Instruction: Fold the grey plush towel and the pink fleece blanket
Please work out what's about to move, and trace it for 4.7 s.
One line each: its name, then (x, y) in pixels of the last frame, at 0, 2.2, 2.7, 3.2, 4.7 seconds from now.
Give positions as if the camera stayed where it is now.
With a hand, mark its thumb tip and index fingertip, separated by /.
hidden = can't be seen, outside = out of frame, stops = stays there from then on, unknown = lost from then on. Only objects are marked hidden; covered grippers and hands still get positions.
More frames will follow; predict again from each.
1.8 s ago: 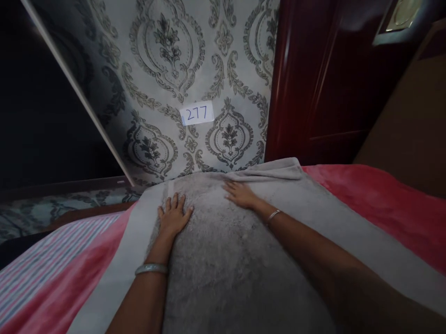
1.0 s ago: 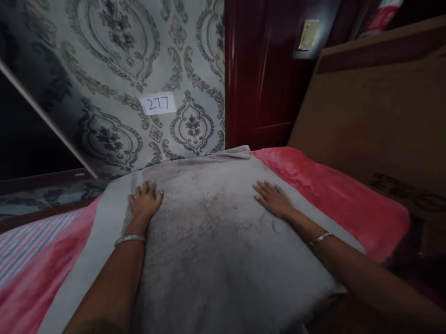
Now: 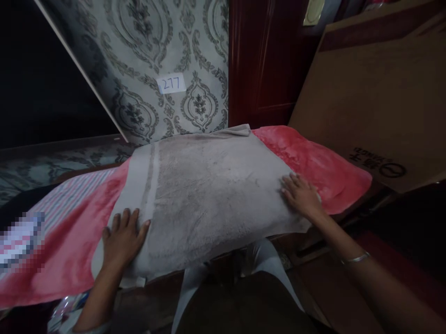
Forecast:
grey plush towel with pale striped border: (206, 199) (204, 200) (204, 205) (207, 210) (209, 210)
left hand: (146, 222)/(138, 210) (126, 184)/(124, 184) (111, 181)/(106, 180) unknown
right hand: (279, 189)/(279, 179) (273, 155)/(271, 155) (282, 148)/(281, 149) (276, 153)/(273, 150) (263, 160)/(259, 160)

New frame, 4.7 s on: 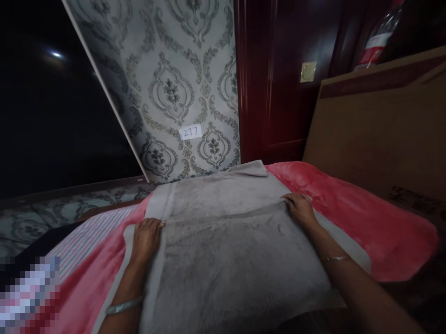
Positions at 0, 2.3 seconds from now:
left hand: (161, 223)/(162, 227) (117, 147)/(107, 152)
right hand: (286, 200)/(281, 200) (316, 115)/(315, 114)

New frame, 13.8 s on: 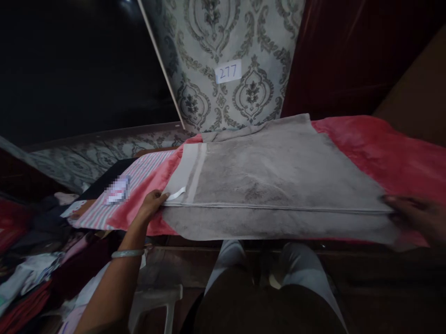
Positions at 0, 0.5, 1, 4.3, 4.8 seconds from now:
grey plush towel with pale striped border: (254, 172) (251, 169) (244, 171) (265, 110) (248, 164)
right hand: (378, 196)/(380, 198) (380, 194)/(379, 195) (383, 204)/(370, 195) outside/(444, 95) (365, 185)/(358, 185)

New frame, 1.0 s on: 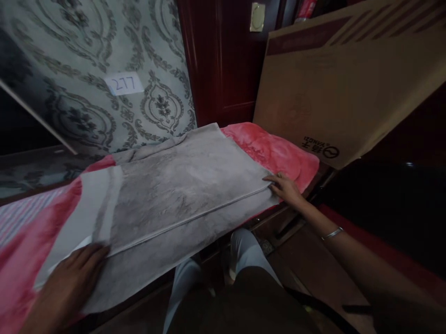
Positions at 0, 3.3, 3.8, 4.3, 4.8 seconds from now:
grey plush towel with pale striped border: (174, 190) (171, 130) (175, 182) (178, 187) (172, 190)
right hand: (270, 185)/(263, 181) (272, 111)/(269, 115) (260, 175)/(257, 175) (268, 181)/(264, 180) (252, 189)/(244, 182)

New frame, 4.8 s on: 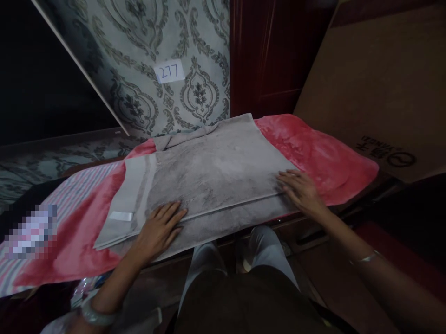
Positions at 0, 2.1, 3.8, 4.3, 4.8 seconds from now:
grey plush towel with pale striped border: (202, 176) (203, 185) (204, 175) stops
left hand: (178, 227)/(186, 212) (170, 154)/(169, 156) (137, 239)/(138, 218) unknown
right hand: (284, 188)/(275, 179) (229, 142)/(226, 141) (262, 181)/(259, 173) (291, 182)/(290, 173) (286, 192)/(276, 184)

